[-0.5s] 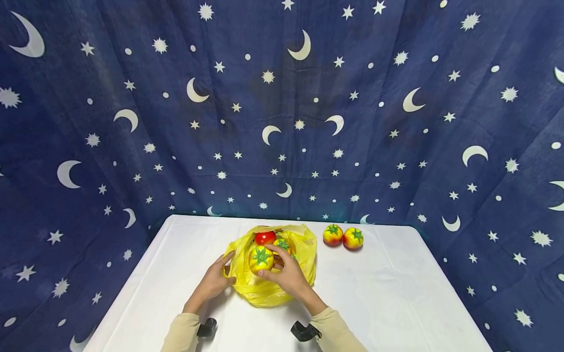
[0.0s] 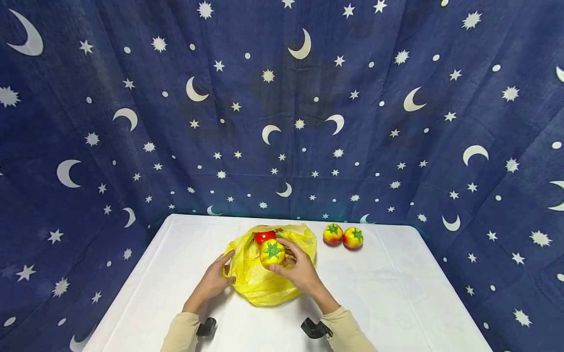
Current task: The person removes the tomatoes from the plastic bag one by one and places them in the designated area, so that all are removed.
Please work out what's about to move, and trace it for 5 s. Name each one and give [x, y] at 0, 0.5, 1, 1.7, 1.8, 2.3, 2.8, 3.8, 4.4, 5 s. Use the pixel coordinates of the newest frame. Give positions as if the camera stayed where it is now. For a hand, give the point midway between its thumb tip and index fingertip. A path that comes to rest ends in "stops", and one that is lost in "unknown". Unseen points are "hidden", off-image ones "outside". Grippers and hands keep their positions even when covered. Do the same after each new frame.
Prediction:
yellow-red tomato with green stem: [272, 254] [282, 252] [293, 251] [308, 250] [310, 249] [323, 249] [331, 250] stops
right hand: [274, 253] [285, 251] [297, 251] [312, 250] [314, 250] [327, 250] [334, 249] stops

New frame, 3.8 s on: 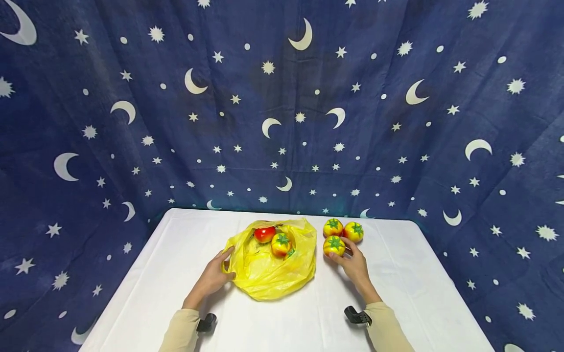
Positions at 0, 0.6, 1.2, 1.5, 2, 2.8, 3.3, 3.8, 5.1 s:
right hand: [339, 247] [336, 247] [336, 247] [336, 246] [339, 246] [341, 234] [328, 231] [310, 232] [288, 236]

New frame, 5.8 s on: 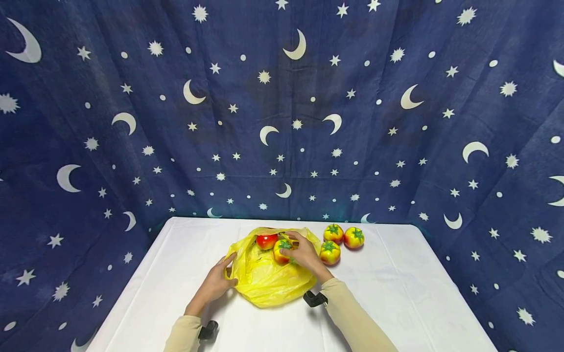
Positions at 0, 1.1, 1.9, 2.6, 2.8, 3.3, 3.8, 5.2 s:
yellow-red tomato with green stem: [282, 251] [282, 251] [282, 251] [280, 248] [279, 246] [279, 245] [284, 246] [310, 249]
right hand: [284, 243] [282, 249] [282, 250] [280, 246] [280, 245] [280, 245] [285, 245] [311, 248]

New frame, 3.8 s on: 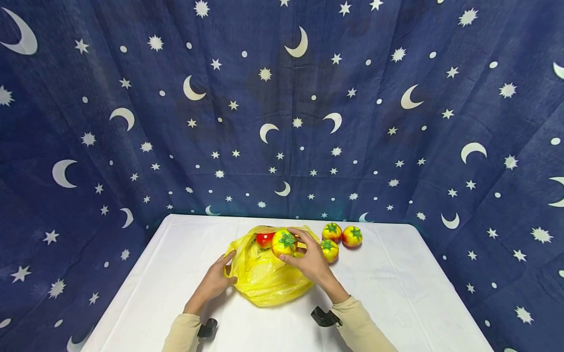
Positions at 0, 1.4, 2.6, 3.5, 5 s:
yellow-red tomato with green stem: [284, 244] [309, 248] [332, 248] [348, 252] [348, 255]
right hand: [285, 243] [311, 246] [335, 247] [350, 250] [354, 254]

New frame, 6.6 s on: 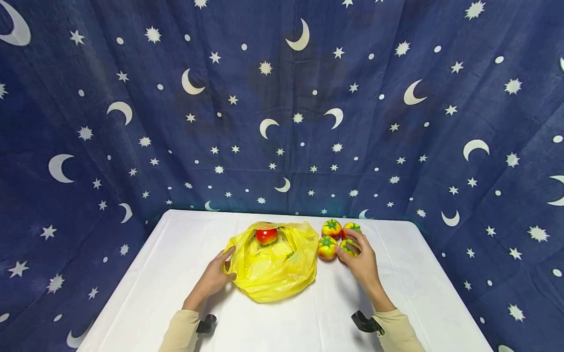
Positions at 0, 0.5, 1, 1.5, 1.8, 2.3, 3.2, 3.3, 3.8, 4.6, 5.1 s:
right hand: [343, 240] [331, 241] [315, 242] [301, 242] [293, 239] [281, 239] [270, 239] [270, 239] [268, 236] stops

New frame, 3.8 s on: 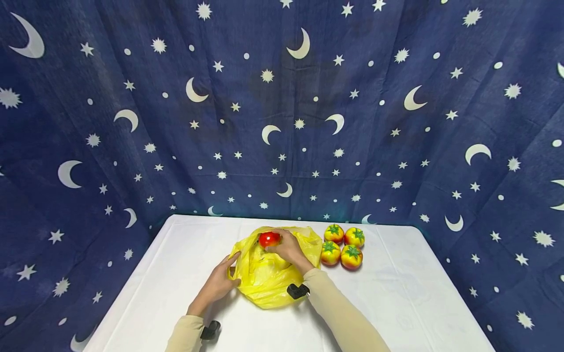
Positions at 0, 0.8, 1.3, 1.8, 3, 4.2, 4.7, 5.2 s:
red tomato: [270, 240] [267, 238] [267, 240] [267, 242] [269, 241] [277, 244] [283, 244] [290, 244]
right hand: [270, 241] [266, 239] [267, 241] [268, 243] [268, 242] [277, 245] [281, 243] [291, 244]

